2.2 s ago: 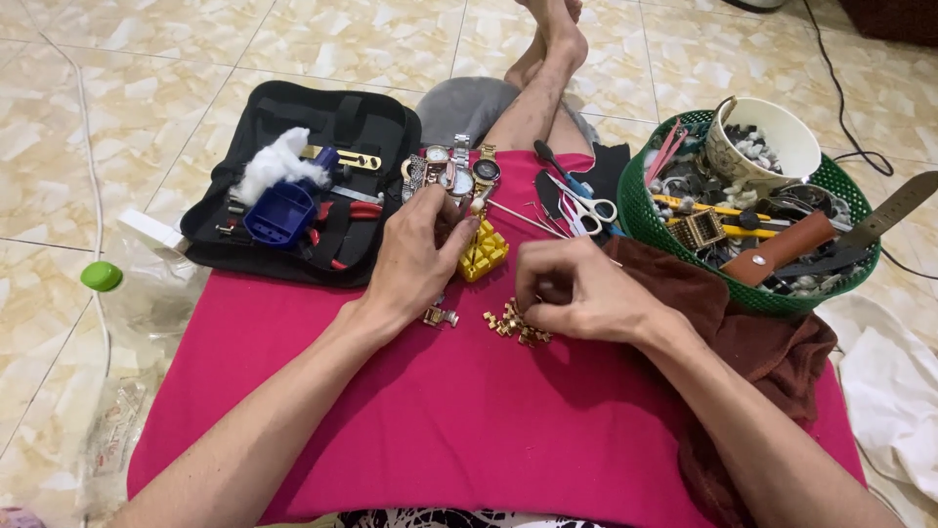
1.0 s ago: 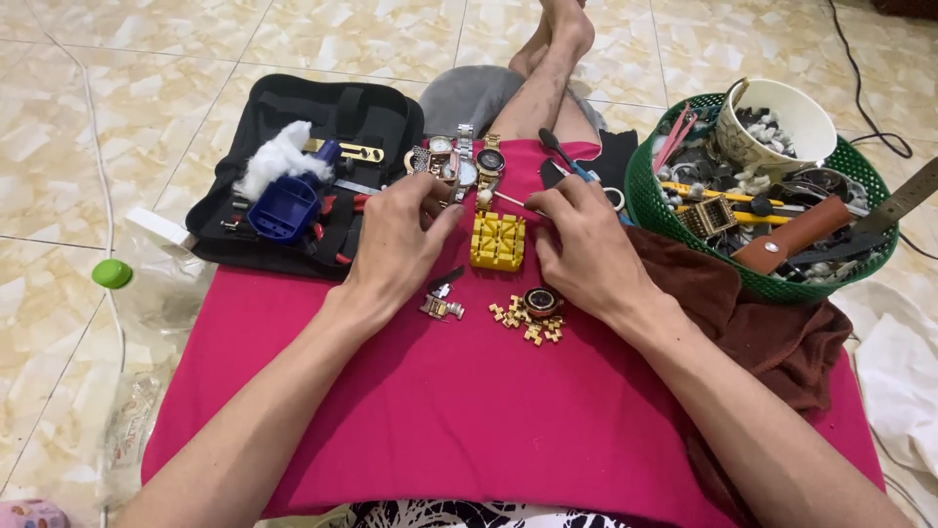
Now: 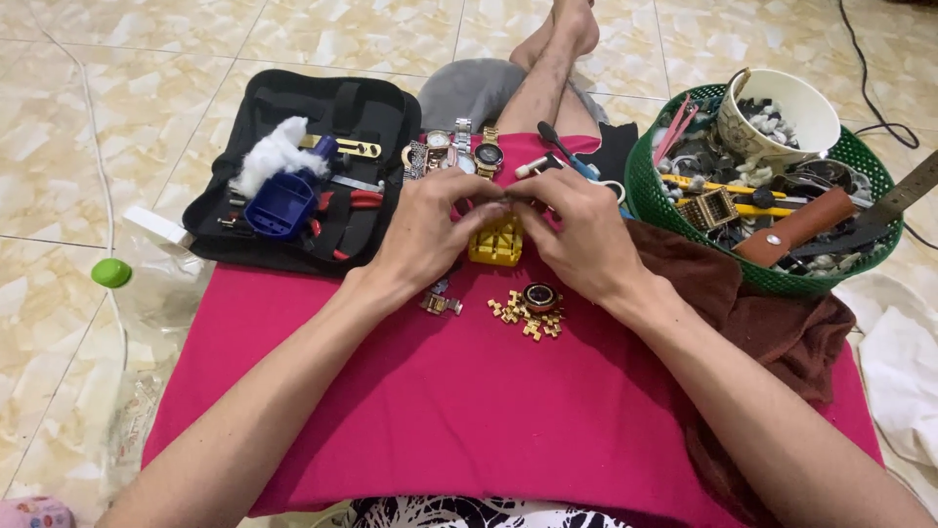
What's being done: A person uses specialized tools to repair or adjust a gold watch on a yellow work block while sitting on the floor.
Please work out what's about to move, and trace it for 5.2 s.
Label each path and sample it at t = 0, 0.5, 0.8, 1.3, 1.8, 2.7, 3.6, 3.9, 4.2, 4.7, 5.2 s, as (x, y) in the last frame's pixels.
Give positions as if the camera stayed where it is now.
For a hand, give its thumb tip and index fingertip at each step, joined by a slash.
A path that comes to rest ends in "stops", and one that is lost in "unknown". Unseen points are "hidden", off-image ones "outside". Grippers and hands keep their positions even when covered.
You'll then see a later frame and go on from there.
yellow work block: (495, 241) (490, 225) (464, 206) (491, 236) (492, 238) (493, 236) (494, 235) (498, 234) (498, 235) (500, 237) (511, 236)
small watchmaker's hammer: (538, 169) (538, 169) (538, 169) (538, 169) (538, 169) (538, 169) (553, 185) (541, 173) stops
left hand: (502, 205)/(509, 194) (508, 255)/(497, 176) (480, 233)/(469, 176) (502, 272)/(500, 194) (506, 272)/(511, 192) (505, 265)/(510, 204) (503, 272)/(500, 205) (504, 269)/(499, 195) (504, 269)/(502, 192) (480, 242)/(505, 189) (473, 199)/(476, 200)
right hand: (520, 204)/(507, 191) (536, 199)/(523, 178) (517, 227)/(509, 214) (526, 213)/(525, 205) (530, 217)/(518, 201) (549, 209)/(544, 201) (567, 205)/(568, 194) (543, 212)/(536, 203) (553, 205)/(553, 194) (545, 212)/(512, 195) (521, 258)/(506, 202)

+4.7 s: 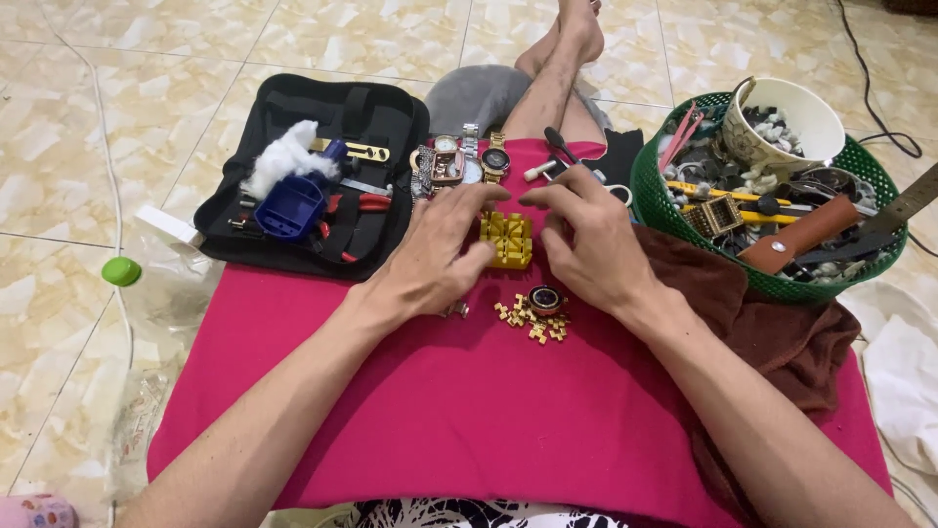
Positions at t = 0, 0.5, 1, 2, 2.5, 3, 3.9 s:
left hand: (487, 245)/(512, 193) (481, 203)/(483, 204) (478, 186)/(479, 191) (502, 270)/(509, 217) (507, 267)/(507, 217) (507, 237)/(505, 214) (466, 277)/(490, 219)
right hand: (551, 217)/(519, 199) (528, 262)/(513, 207) (526, 269)/(511, 206) (581, 220)/(577, 199) (588, 199)/(587, 194) (563, 210)/(558, 200) (558, 216)/(563, 197)

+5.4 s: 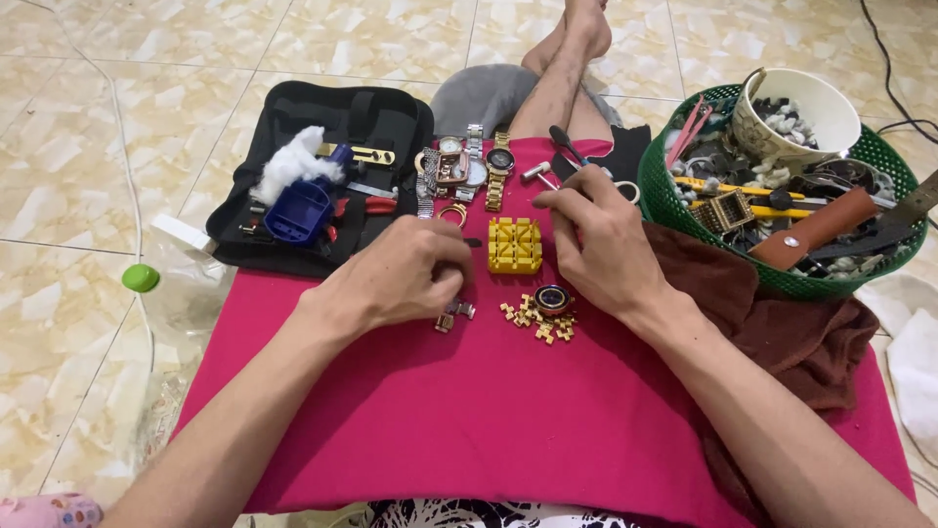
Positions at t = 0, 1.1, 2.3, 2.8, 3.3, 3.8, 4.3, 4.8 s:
short black strap piece: (471, 242) hidden hidden hidden (515, 213) (540, 212) stops
left hand: (451, 267)/(469, 281) (505, 294)/(552, 285) (477, 255)/(477, 238) (483, 211)/(484, 200) (488, 230)/(491, 217) (472, 306)/(475, 307) (470, 299)/(472, 294) (503, 185)/(506, 174)
right hand: (561, 210)/(534, 202) (585, 210)/(559, 207) (555, 212)/(535, 210) (524, 212)/(518, 194) (518, 216)/(512, 202) (547, 204)/(545, 191) stops

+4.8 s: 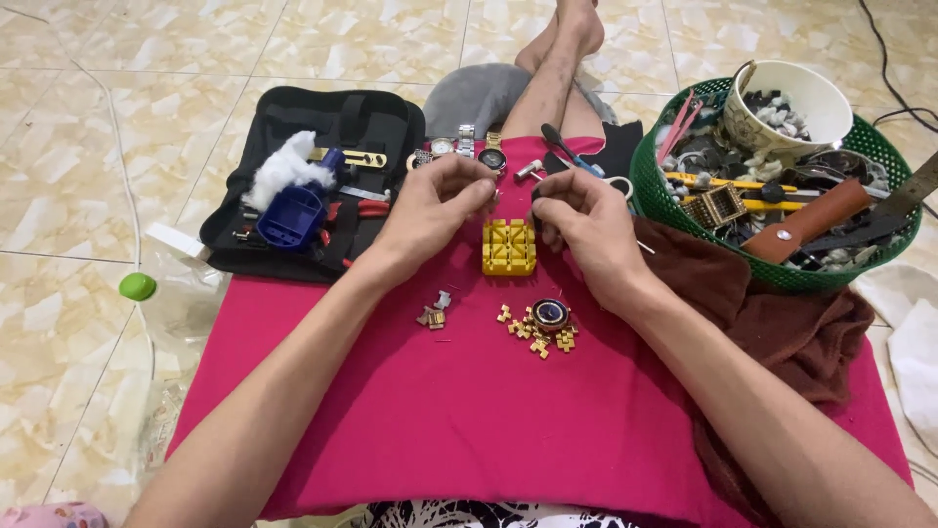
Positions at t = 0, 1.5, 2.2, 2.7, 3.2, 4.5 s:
short black strap piece: (536, 210) (519, 204) stops
thin metal pin: (494, 201) (513, 208) (514, 205) hidden hidden hidden
left hand: (492, 185)/(495, 174) (503, 198)/(511, 183) (512, 203)/(517, 188) stops
right hand: (539, 206)/(537, 194) (523, 201)/(518, 179) stops

